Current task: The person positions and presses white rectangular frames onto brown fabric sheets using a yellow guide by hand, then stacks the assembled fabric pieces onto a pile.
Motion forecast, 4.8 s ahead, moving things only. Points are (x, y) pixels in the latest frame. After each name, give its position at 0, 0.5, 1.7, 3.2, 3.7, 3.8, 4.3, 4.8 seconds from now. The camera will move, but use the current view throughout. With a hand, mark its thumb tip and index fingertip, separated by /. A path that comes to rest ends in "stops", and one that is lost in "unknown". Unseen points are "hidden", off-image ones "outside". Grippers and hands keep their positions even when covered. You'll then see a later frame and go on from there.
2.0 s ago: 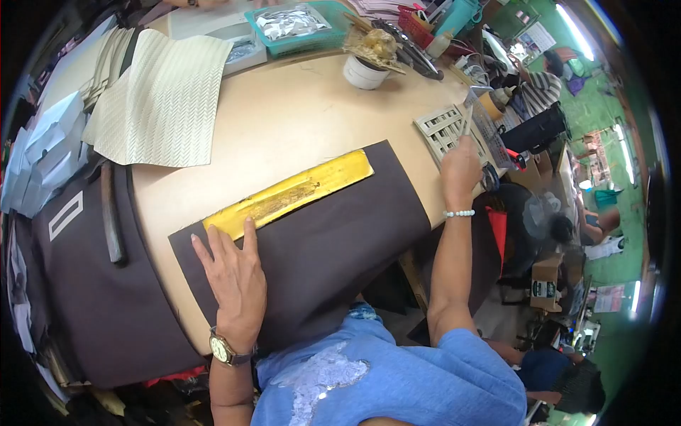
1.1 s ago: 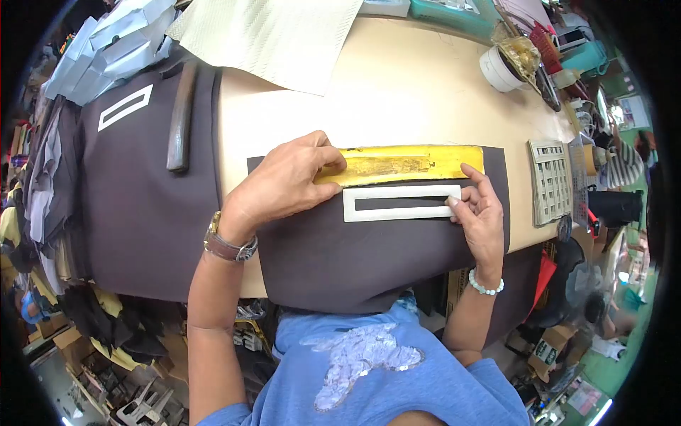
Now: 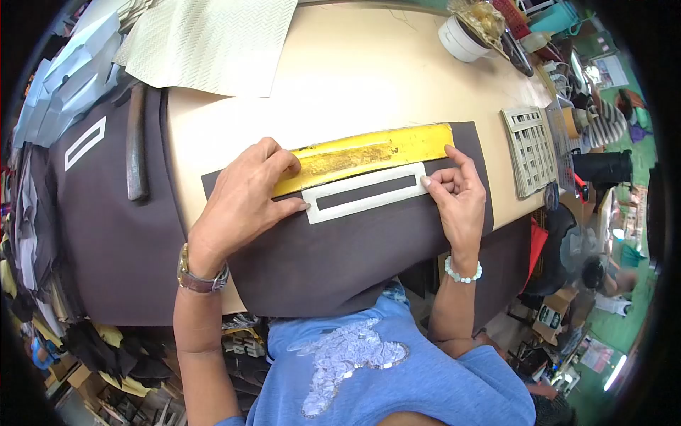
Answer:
yellow guide strip: (360, 155) (351, 68) stops
brown fabric sheet: (346, 240) (346, 240) (346, 240) (195, 284) (143, 248) (144, 236) (145, 207) (145, 202)
white rectangular frame: (365, 192) (364, 198) (369, 200) (128, 298) (71, 195) (73, 178) (80, 147) (83, 145)
left hand: (300, 203)/(291, 172) (303, 211)/(305, 192) (284, 242)/(308, 214) (119, 381)/(85, 366) (54, 249)/(40, 245) (57, 226)/(42, 225) (70, 172)/(61, 176) (67, 166)/(62, 165)
right hand: (426, 179)/(443, 151) (423, 188)/(421, 178) (403, 199)/(426, 161) (342, 140)/(361, 137) (139, 148)/(137, 126) (143, 144)/(141, 114) (141, 119)/(143, 88) (139, 118)/(142, 94)

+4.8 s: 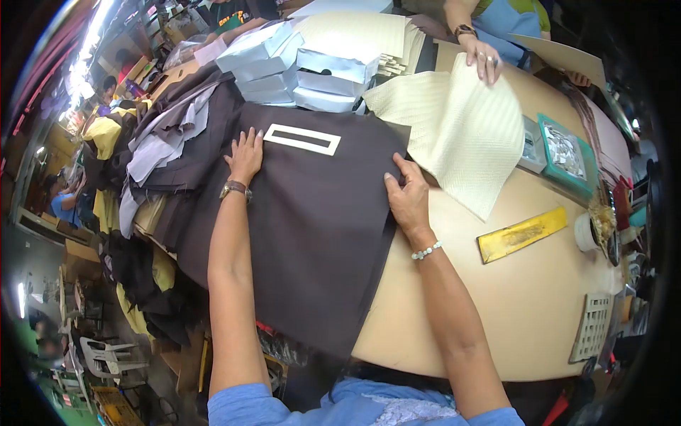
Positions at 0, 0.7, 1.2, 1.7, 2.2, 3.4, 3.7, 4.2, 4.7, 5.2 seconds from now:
brown fabric sheet: (311, 224) (320, 228) (314, 230) (316, 233) (277, 223) stops
brown fabric sheet: (531, 417) (531, 417) (531, 417) (531, 417) (531, 417) (531, 417) (530, 421) (562, 400) (520, 328) (504, 317)
hammer with wooden handle: hidden hidden hidden (406, 176) (331, 194) (373, 177) stops
left hand: (261, 135)/(250, 128) (341, 138)/(320, 122) (340, 139)/(322, 124) (341, 143)/(325, 125) (333, 152)/(326, 130) (310, 136)/(317, 120) (311, 130)/(319, 111) (487, 400)/(503, 329) (436, 305)/(436, 259) (476, 371)/(495, 323)
right hand: (389, 175)/(395, 157) (394, 171)/(399, 153) (402, 170)/(413, 143) (398, 155)/(423, 135) (319, 171)/(332, 136) (536, 383)/(552, 380) (528, 384)/(537, 384) (567, 388)/(566, 371) (528, 320)/(546, 299) (511, 361)/(538, 340)

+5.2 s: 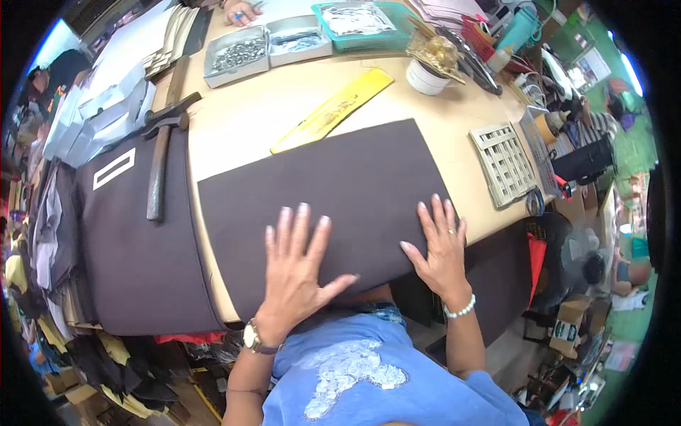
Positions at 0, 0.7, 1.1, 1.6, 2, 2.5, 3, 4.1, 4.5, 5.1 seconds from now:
yellow guide strip: (332, 111) (325, 119) (280, 183) (311, 209) (321, 206) (327, 210) (323, 187) (315, 185) (320, 183) (324, 182)
brown fabric sheet: (325, 208) (331, 239) stops
left hand: (349, 278)/(323, 218) (362, 303)/(344, 255) (360, 300)/(343, 254) (264, 256)/(237, 230) (268, 249)/(244, 225) (271, 258)/(241, 232) (266, 237)/(249, 211) (265, 238)/(258, 218) stops
right hand: (403, 245)/(422, 207) (360, 113)/(344, 101) (331, 159)/(315, 149) (423, 194)/(432, 171) (430, 200)/(438, 179) (431, 203)/(439, 184) (418, 184)/(424, 168) (410, 186)/(411, 171) stops

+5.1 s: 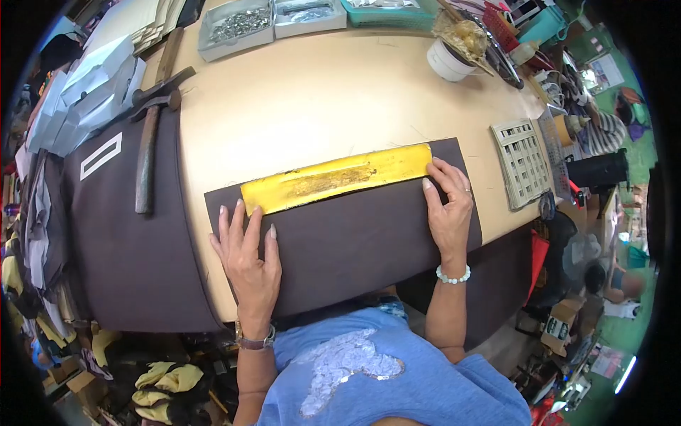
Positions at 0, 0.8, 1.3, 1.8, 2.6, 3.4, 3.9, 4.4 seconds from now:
white rectangular frame: hidden hidden hidden (510, 131) (541, 121) (355, 215) (348, 211) (346, 211)
left hand: (268, 233)/(258, 210) (266, 235)/(257, 210) (265, 232)/(284, 189) (270, 227)/(283, 191) (271, 226)/(283, 190) (273, 203)/(277, 189) (284, 221)/(276, 192) (284, 221)/(276, 192)
right hand: (428, 182)/(431, 167) (425, 183)/(427, 168) (422, 179)/(424, 168) (502, 139)/(507, 135) (533, 137)/(539, 118) (407, 201)/(409, 174) (404, 197)/(410, 169) (406, 195)/(420, 172)

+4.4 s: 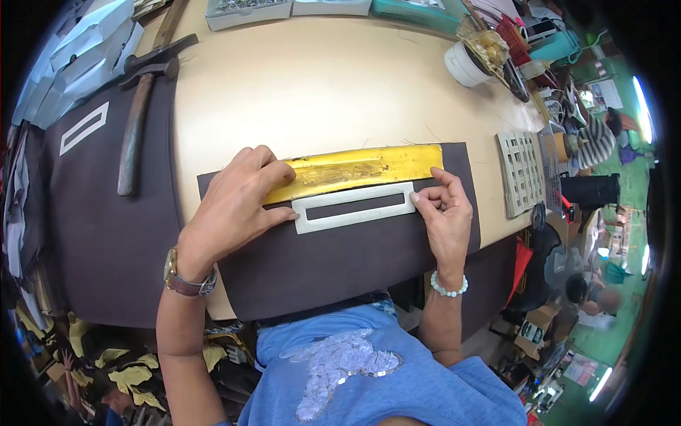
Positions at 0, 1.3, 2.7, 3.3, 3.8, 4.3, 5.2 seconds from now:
yellow guide strip: (351, 170) (349, 171) (358, 163) (346, 157) (369, 48) stops
brown fabric sheet: (340, 250) (340, 250) (340, 250) (340, 250) (349, 216) (128, 329) (106, 223)
white rectangular frame: (353, 207) (351, 206) (357, 204) (347, 210) (346, 182) (63, 311) (57, 137)
left hand: (289, 213)/(283, 180) (287, 212)/(282, 185) (281, 251)/(300, 219) (269, 271)/(245, 233) (276, 267)/(241, 239) unknown
right hand: (415, 195)/(430, 173) (409, 198)/(412, 186) (344, 250)/(344, 212) (394, 186)/(389, 154) (462, 182)/(485, 171) (248, 174)/(264, 161) (139, 116)/(136, 85)

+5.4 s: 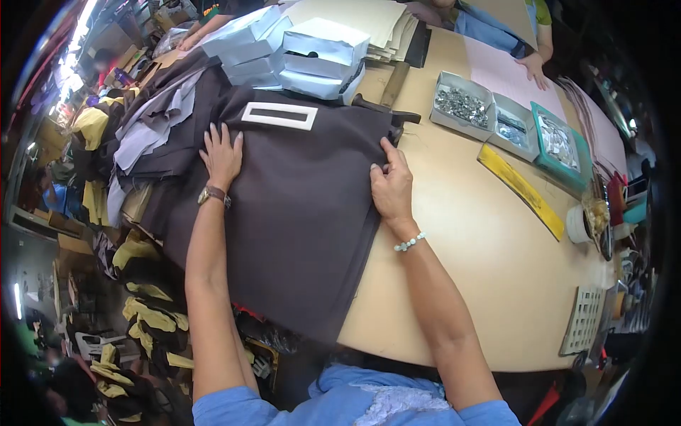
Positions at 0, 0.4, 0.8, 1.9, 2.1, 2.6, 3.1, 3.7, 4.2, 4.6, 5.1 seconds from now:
brown fabric sheet: (295, 208) (296, 209) (291, 199) (290, 200) (287, 207) (299, 203) (306, 208) (296, 213) (300, 210) (241, 204) (241, 204)
hammer with wooden handle: (368, 161) (368, 161) (368, 161) (368, 161) (368, 161) hidden hidden hidden (403, 151) (329, 181) (355, 158)
left hand: (241, 137)/(221, 125) (235, 103)/(213, 93) (214, 82)/(211, 85) (260, 117)/(238, 107) (257, 146)/(233, 134) (308, 120)/(287, 101) (316, 119)/(294, 106) (327, 120)/(303, 106) (337, 127)/(302, 108) (326, 127)/(303, 106) (333, 124)/(301, 107)
right hand: (374, 167)/(382, 142) (372, 168)/(381, 142) (378, 164)/(388, 135) (382, 158)/(386, 161) (382, 161)/(377, 155) (375, 160)/(384, 140) (378, 160)/(380, 142) (370, 141)/(389, 113) (402, 122)/(420, 101) (324, 153)/(329, 131) (411, 258)/(425, 226)

